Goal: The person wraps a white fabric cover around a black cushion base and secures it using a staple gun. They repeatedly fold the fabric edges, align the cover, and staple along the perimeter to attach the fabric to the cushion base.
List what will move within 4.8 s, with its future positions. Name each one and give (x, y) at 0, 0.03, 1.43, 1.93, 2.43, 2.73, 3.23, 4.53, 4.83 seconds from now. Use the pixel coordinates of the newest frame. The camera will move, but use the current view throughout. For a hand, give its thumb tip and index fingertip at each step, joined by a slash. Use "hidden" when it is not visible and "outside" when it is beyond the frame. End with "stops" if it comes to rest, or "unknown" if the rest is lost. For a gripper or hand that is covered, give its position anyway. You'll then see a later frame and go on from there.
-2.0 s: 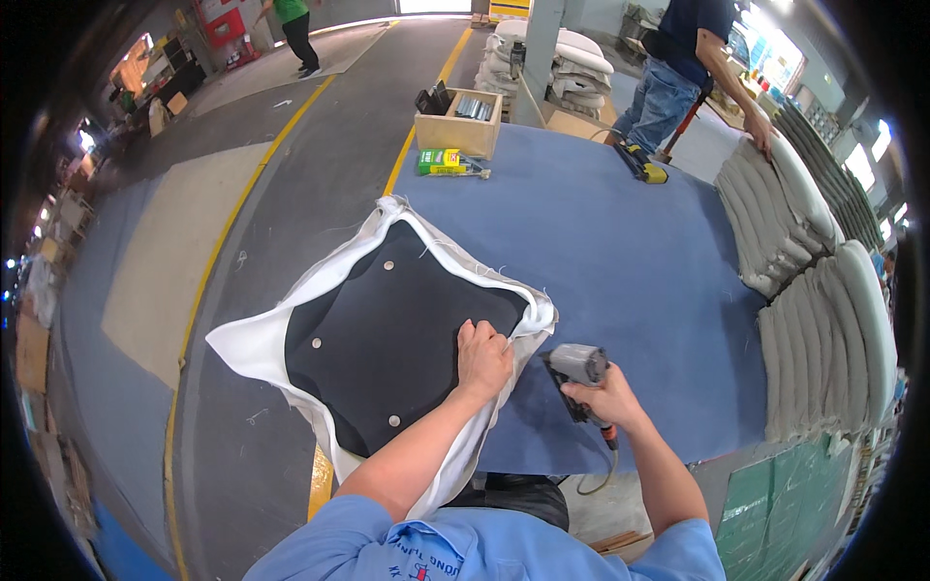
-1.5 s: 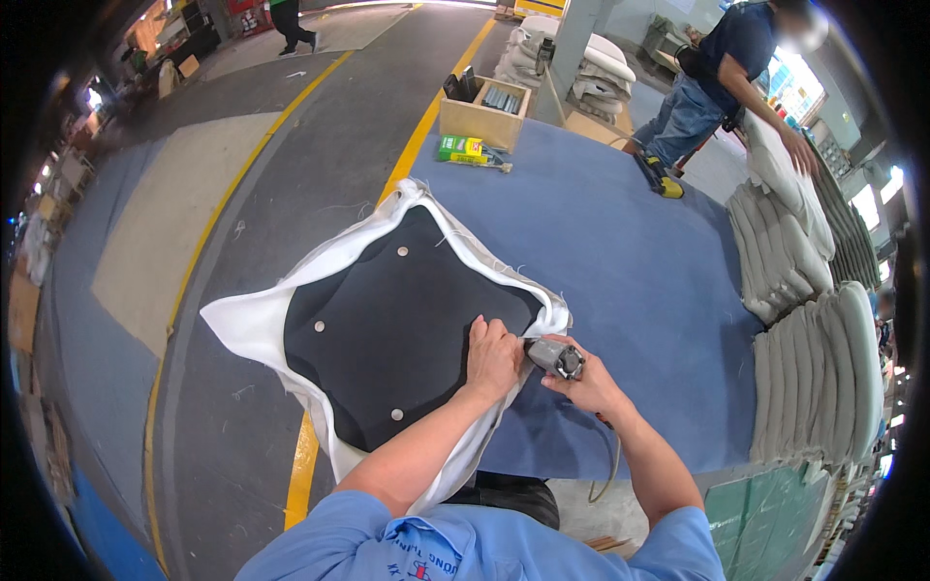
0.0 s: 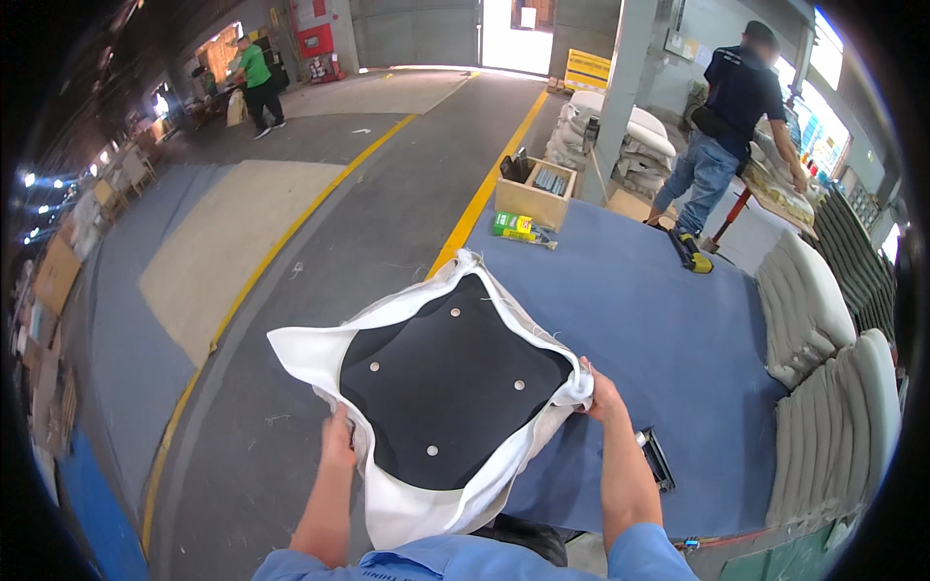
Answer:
white-covered cushion with black base: (443, 385) (445, 382) (566, 392) (518, 443) (542, 477) (538, 474) (550, 455) (844, 277) (831, 272)
left hand: (336, 398)/(339, 405) (334, 392)/(339, 397) (433, 165)/(455, 154) (298, 247)/(327, 222) (322, 453)/(351, 446) (356, 483)/(378, 491) (377, 479)/(365, 467) (558, 408)/(550, 413) (537, 417)/(534, 423)
right hand: (580, 354)/(564, 364) (580, 351)/(565, 360) (642, 537)/(668, 499) (593, 573)/(651, 535) (635, 523)/(643, 476) (617, 522)/(601, 502) (611, 508)/(593, 498) (847, 298)/(842, 307) (837, 301)/(829, 311)

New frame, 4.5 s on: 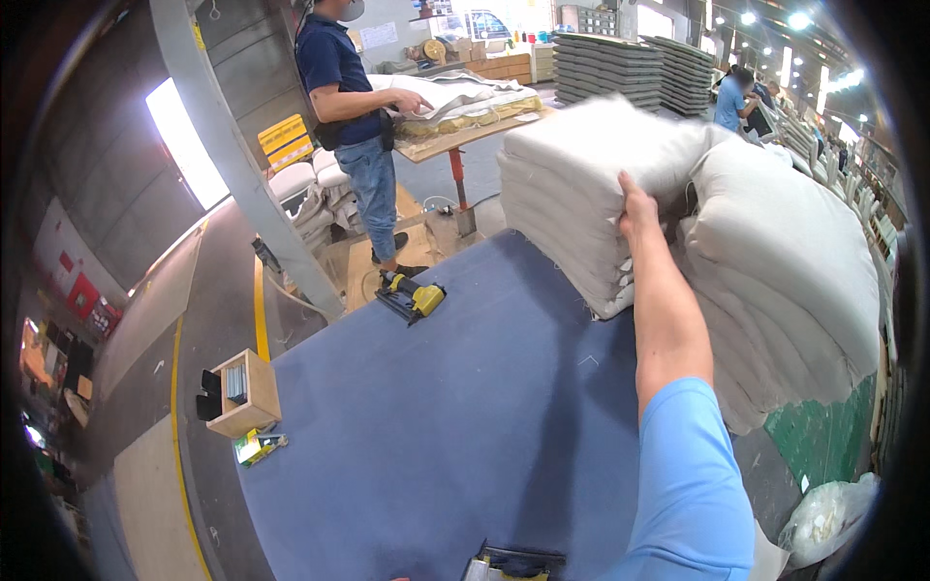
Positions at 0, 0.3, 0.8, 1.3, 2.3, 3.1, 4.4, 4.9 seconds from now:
white-covered cushion with black base: (603, 145) (579, 157) (590, 160) stops
white-covered cushion with black base: (769, 556) (769, 556) (769, 556) (769, 556) outside outside outside outside
left hand: (401, 571)/(405, 570) (399, 580)/(407, 579) (405, 579)/(413, 580) (388, 566)/(390, 559) outside outside unknown
right hand: (626, 165)/(628, 174) (616, 179)/(616, 194) (559, 442)/(577, 412) outside outside outside unknown

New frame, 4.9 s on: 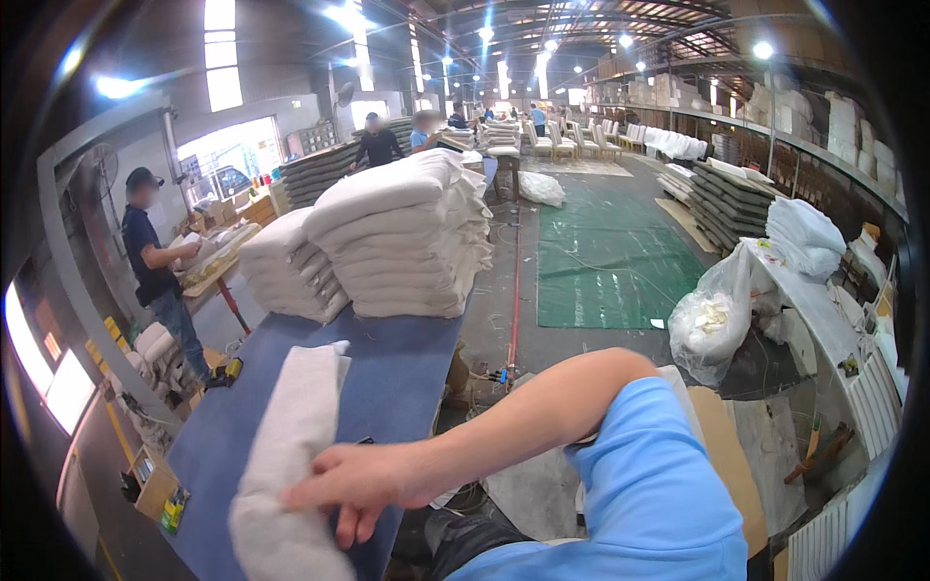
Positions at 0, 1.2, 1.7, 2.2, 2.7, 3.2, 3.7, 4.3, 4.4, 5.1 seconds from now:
white-covered cushion with black base: (291, 465) (200, 547) (210, 565) (231, 555) (179, 538) (236, 533) (274, 518) stops
left hand: outside/(278, 580) outside outside outside unknown
right hand: (289, 502)/(308, 511) (380, 455)/(377, 443) (246, 422)/(218, 355) (270, 449)/(241, 421) (276, 413)/(258, 392) (244, 398)/(248, 400) (272, 437)/(284, 438) (323, 446)/(332, 454) (339, 454)/(345, 459) (411, 441)/(408, 436)

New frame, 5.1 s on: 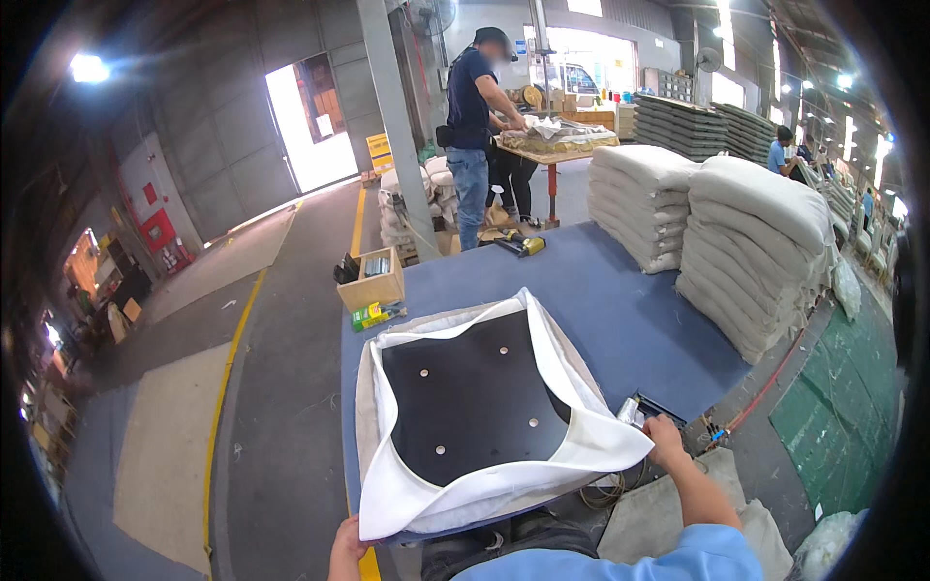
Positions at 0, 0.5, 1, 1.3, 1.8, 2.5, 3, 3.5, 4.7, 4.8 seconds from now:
silver pneumatic staple gun: (647, 414) (666, 383) (658, 392) (658, 392) (658, 392) (639, 385) (650, 381) stops
white-covered cushion with black base: (475, 402) (481, 405) (487, 402) (474, 410) (478, 404) (474, 439) (478, 438) (481, 435) (469, 435) (470, 435)
left hand: (370, 510)/(380, 508) (374, 510)/(382, 506) (377, 511)/(392, 512) (377, 515)/(391, 520) (376, 524)/(388, 530) (349, 500)/(352, 502) (390, 401)/(385, 400) (385, 390)/(381, 387) (376, 387)/(377, 390) (377, 388)/(378, 389)
right hand: (644, 438)/(646, 432) (651, 389)/(656, 385) (609, 439)/(616, 435) (615, 445)/(619, 441) (629, 434)/(626, 425) (638, 393)/(637, 397) (398, 386)/(384, 382) (404, 371)/(400, 361) (389, 373)/(390, 371) (391, 376)/(390, 373)

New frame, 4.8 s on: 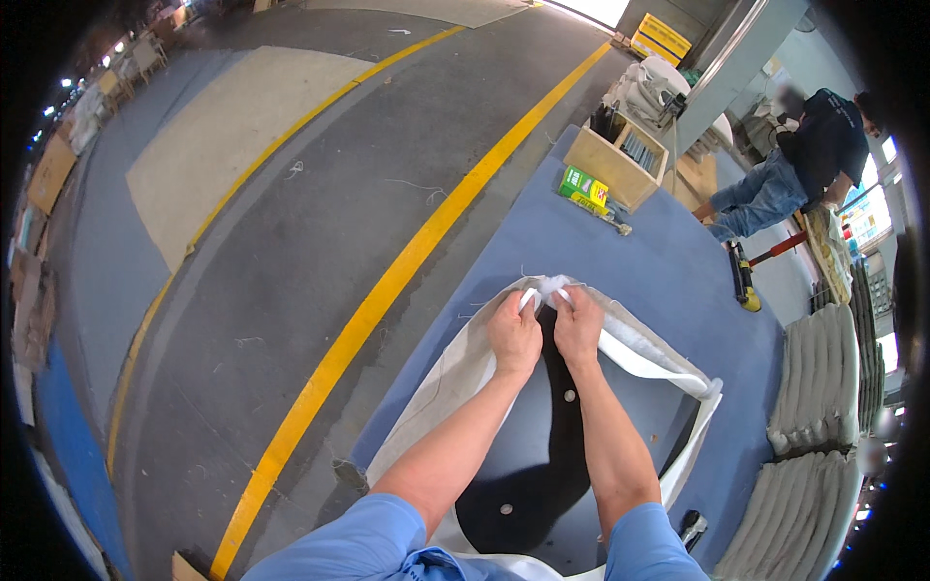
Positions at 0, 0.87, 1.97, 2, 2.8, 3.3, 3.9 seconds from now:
silver pneumatic staple gun: (692, 529) (692, 529) (694, 531) (707, 527) (637, 360) (571, 328) (699, 521)
left hand: (531, 295)/(529, 296) (554, 331)/(549, 315) (574, 360)/(558, 315) (573, 361)/(556, 316) (575, 368)/(562, 326) (554, 363)/(559, 338) (556, 420)/(558, 375)
right hand: (557, 294)/(558, 288) (561, 400)/(567, 376) (688, 534)/(703, 535) (694, 533)/(708, 534) (605, 360)/(617, 345) (553, 343)/(573, 313) (688, 517)/(716, 499)

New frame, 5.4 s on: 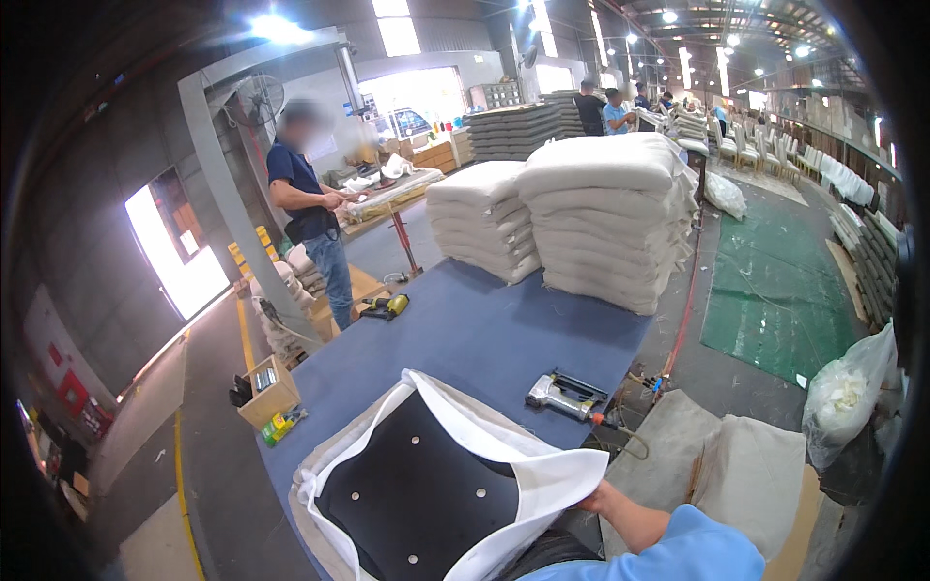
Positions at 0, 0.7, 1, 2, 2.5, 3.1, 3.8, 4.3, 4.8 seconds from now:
left hand: (354, 566)/(327, 566) (352, 562)/(326, 563) (351, 555)/(326, 556) (345, 553)/(322, 556) (336, 554)/(316, 558) (220, 561)/(235, 562) (255, 454)/(260, 452) (248, 426)/(251, 421) (260, 426)/(262, 420)
right hand: (569, 464)/(555, 467) (556, 478)/(544, 488) (552, 488)/(544, 500) (555, 514)/(550, 514) (563, 484)/(556, 479) (519, 452)/(521, 448) outside outside outside

